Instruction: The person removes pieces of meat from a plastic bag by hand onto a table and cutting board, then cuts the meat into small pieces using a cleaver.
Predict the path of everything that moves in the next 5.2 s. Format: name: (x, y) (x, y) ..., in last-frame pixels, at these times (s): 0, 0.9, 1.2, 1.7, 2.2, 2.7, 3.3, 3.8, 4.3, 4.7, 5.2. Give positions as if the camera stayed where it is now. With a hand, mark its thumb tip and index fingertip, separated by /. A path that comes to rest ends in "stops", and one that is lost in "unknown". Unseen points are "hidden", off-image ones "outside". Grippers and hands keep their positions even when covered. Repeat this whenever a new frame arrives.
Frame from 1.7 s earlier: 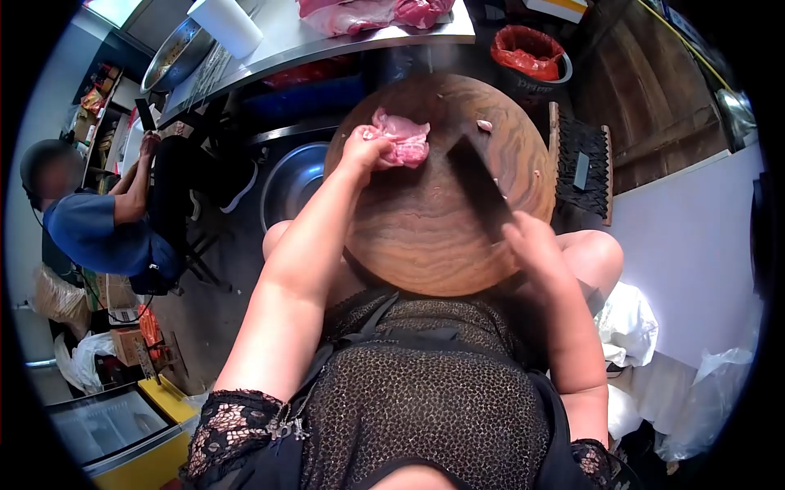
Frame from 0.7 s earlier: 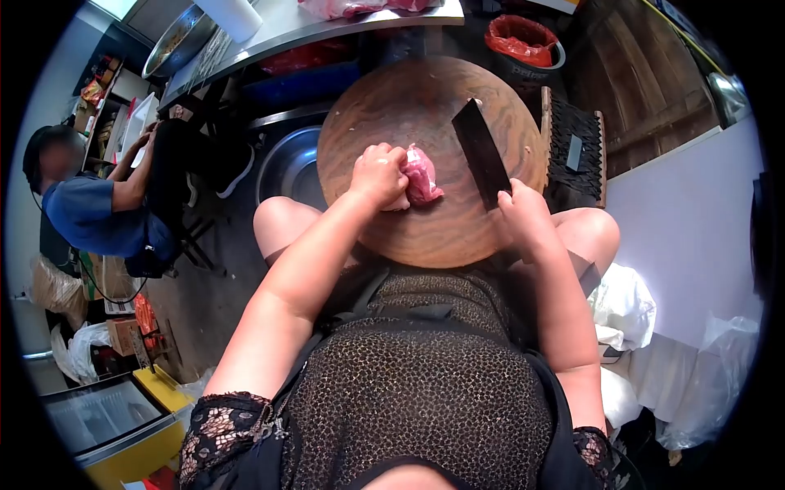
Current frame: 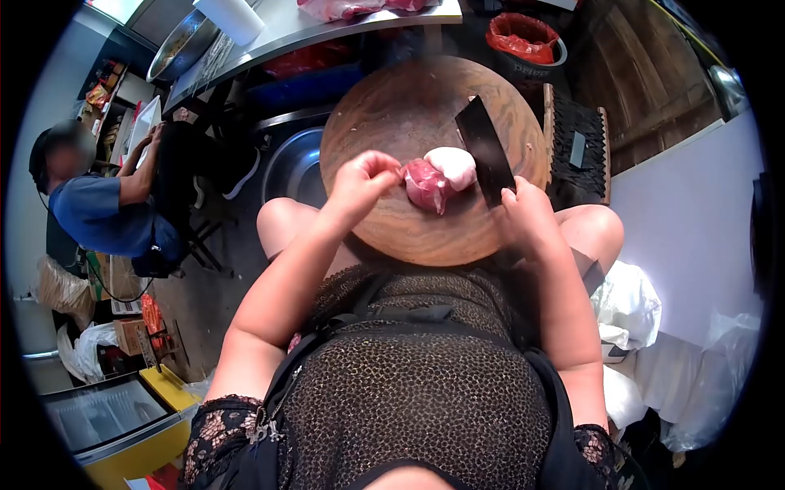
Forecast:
cleaver with dark blade: (486, 149) (490, 151) (490, 152) (436, 176) (407, 178) (412, 198) (443, 155) (467, 173) (465, 173) (466, 174) (462, 180)
fat-marbled chunk of raw meat: (439, 178) (424, 175) (423, 169) (414, 181) (418, 165) (410, 166) (405, 118) (412, 123) stops
lean chunk of raw meat: hidden hidden hidden hidden (406, 197) (360, 190) (410, 188) (415, 160) (418, 180) (414, 159) (411, 190)
left hand: (398, 175)/(398, 168) (422, 167)/(415, 173) (424, 171)/(412, 171) (398, 191)/(396, 181) (413, 197)/(408, 174) (354, 185)/(351, 175) (368, 172)/(362, 158) (418, 174)/(422, 165) (409, 179)/(407, 164) (399, 163)/(408, 148) (391, 195)/(401, 180)
right hand: (505, 188)/(509, 186) (506, 193)/(508, 193) (507, 192)/(507, 191) (484, 226)/(478, 207) (453, 209)/(460, 206) (464, 212)/(466, 212) (483, 186)/(487, 184) (499, 209)/(502, 208) (499, 209)/(503, 210) (498, 211)/(501, 210) (497, 225)/(495, 214)

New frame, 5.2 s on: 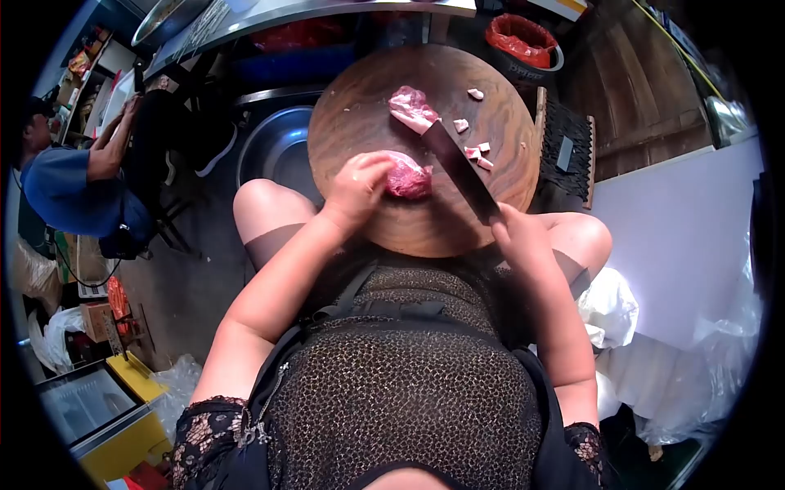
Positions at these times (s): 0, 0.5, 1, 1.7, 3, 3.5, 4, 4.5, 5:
cleaver with dark blade: (461, 171) (418, 183) (411, 175) (456, 171) (387, 159) (393, 158) (363, 128) (414, 169) (356, 146)
lean chunk of raw meat: (406, 176) (398, 167) (393, 164) (395, 169) (376, 159) (387, 168) stops
pink strip of meat with fat: hidden hidden hidden hidden hidden (405, 160) (389, 141) (447, 165) (447, 165)
left hand: (385, 180)/(397, 165) (408, 189)/(408, 169) (407, 191)/(413, 173) (399, 191)/(401, 175) (398, 188)/(403, 170) (397, 182)/(396, 163) (397, 183)/(404, 165) (388, 189)/(388, 172) (388, 194)/(394, 176)
right hand: (493, 219)/(491, 208) (466, 232)/(464, 209) (459, 216)/(458, 202) (492, 223)/(492, 211) (436, 194)/(435, 187) (446, 195)/(446, 196) (408, 162)/(412, 163) (456, 210)/(457, 200) (400, 171)/(400, 170)

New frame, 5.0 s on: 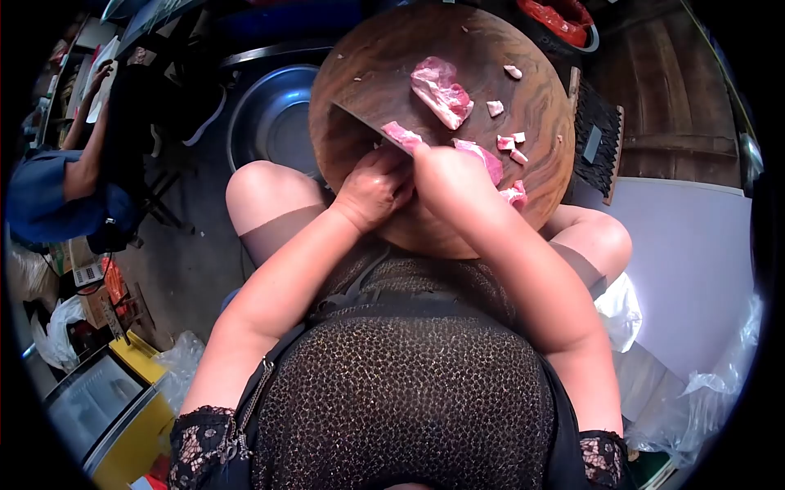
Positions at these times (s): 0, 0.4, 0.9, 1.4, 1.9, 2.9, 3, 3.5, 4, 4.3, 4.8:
cleaver with dark blade: (373, 131) (457, 161) (422, 184) (400, 165) (480, 176) (385, 151) (381, 132) (420, 182) (363, 148) (451, 140) (428, 216)
lean chunk of raw meat: (405, 165) (399, 168) (399, 170) (400, 177) (402, 183) (406, 185) (408, 186) (394, 178) (401, 186) (404, 191) (404, 191)
thin red strip of meat: (401, 136) (413, 135) (429, 133) (429, 133) (429, 133) (429, 133) (429, 133) (429, 133) (429, 133) (401, 112) (356, 82)
left hand: (408, 186)/(416, 166) (391, 182)/(392, 164) (400, 188)/(407, 174) (398, 187)/(400, 176) (402, 179)/(388, 178) (396, 182)/(411, 178) (395, 185)/(409, 177) (392, 185)/(396, 175) (400, 192)/(416, 185) (421, 131)/(421, 124) (353, 91)/(343, 82)
right hand: (426, 166)/(425, 162) (498, 216)/(498, 206) (483, 231)/(483, 226) (458, 202)/(461, 199) (503, 236)/(504, 225) (438, 195)/(446, 194) (436, 174)/(442, 174) (471, 233)/(471, 217) (425, 192)/(433, 191) (480, 214)/(478, 195) (484, 258)/(483, 247)

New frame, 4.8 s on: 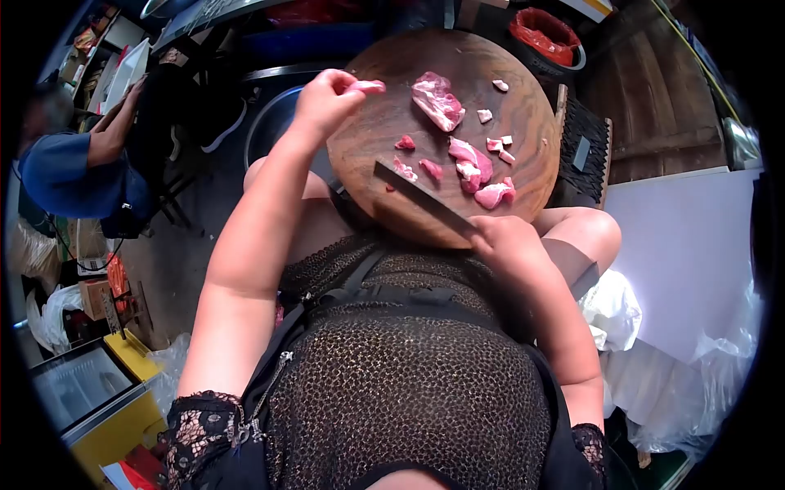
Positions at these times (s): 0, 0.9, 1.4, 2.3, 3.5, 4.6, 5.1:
cleaver with dark blade: (423, 198) (412, 182) (414, 154) (393, 170) (356, 136) (549, 122) (432, 166)
lean chunk of raw meat: (404, 170) (392, 172) (386, 173) (382, 178) hidden hidden hidden
thick pink strip of meat: (495, 194) (495, 194) (495, 194) (495, 194) (495, 194) hidden (369, 128)
thin red strip of meat: (365, 87) (419, 130) stops
left hand: (363, 94)/(355, 87) (397, 184)/(406, 173) (377, 185)/(382, 171) (380, 192)/(384, 181) (391, 196)/(402, 188) (486, 206)/(488, 197) (358, 120)/(359, 105)
right hand: (474, 236)/(474, 229) (459, 220)/(461, 215) (454, 199)/(455, 186) (443, 213)/(439, 194) (404, 180)/(406, 175) (556, 194)/(551, 180) (468, 207)/(467, 205)

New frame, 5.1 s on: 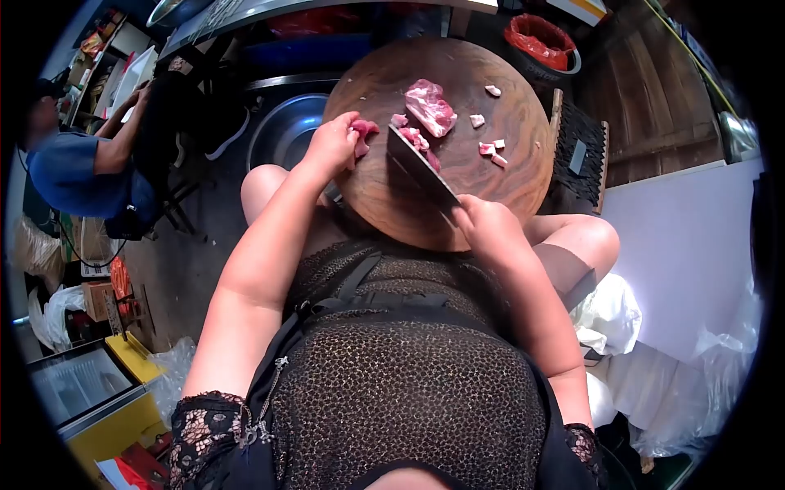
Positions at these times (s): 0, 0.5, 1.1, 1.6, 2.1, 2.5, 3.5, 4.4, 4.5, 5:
cleaver with dark blade: (422, 169) (486, 171) (454, 179) (434, 196) (404, 165) (428, 197) (465, 177) (425, 174) (449, 186) (430, 203)
pink strip of meat with fat: hidden (383, 103) (397, 176) (414, 175) (411, 179) (409, 182) (418, 186) (409, 181) (408, 185) (406, 189)
left hand: (353, 127)/(354, 112) (387, 98)/(391, 100) (382, 182)/(379, 168) (405, 186)/(412, 178) (402, 190)/(414, 179) (397, 185)/(399, 177) (404, 194)/(412, 156) (402, 199)/(409, 193) (405, 197)/(410, 180) (402, 197)/(408, 192)
right hand: (458, 209)/(457, 207) (511, 212)/(509, 209) (490, 229)/(487, 214) (474, 237)/(476, 224) (449, 198)/(453, 198) (468, 236)/(471, 228) (495, 233)/(494, 222) (464, 213)/(467, 209) (479, 227)/(482, 222) (473, 246)/(474, 235)

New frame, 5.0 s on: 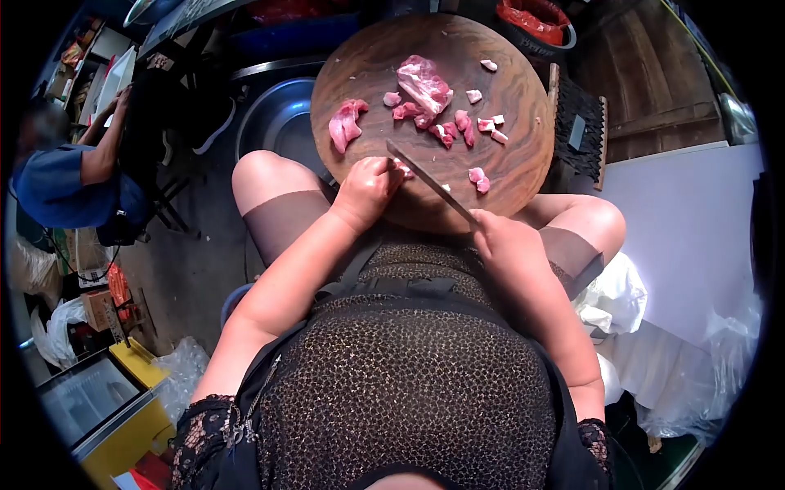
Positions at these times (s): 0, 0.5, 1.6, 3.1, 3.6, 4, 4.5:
cleaver with dark blade: (430, 184) (396, 156) (470, 151) (466, 162) (430, 169) (430, 165) (459, 137)
thick pink strip of meat: (345, 124) (345, 124) (374, 135) (417, 166) (422, 150) (421, 147) (414, 168)
left hand: (400, 178)/(405, 173) (396, 184)/(401, 176) (386, 105)/(381, 111) (400, 157)/(399, 141) (414, 175)/(427, 159) (415, 176)/(431, 158) (404, 165)/(406, 152)
right hand: (478, 228)/(478, 216) (444, 194)/(453, 196) (504, 194)/(502, 191) (502, 215)/(501, 203) (485, 214)/(483, 199) (485, 209)/(481, 200) (509, 200)/(509, 193)

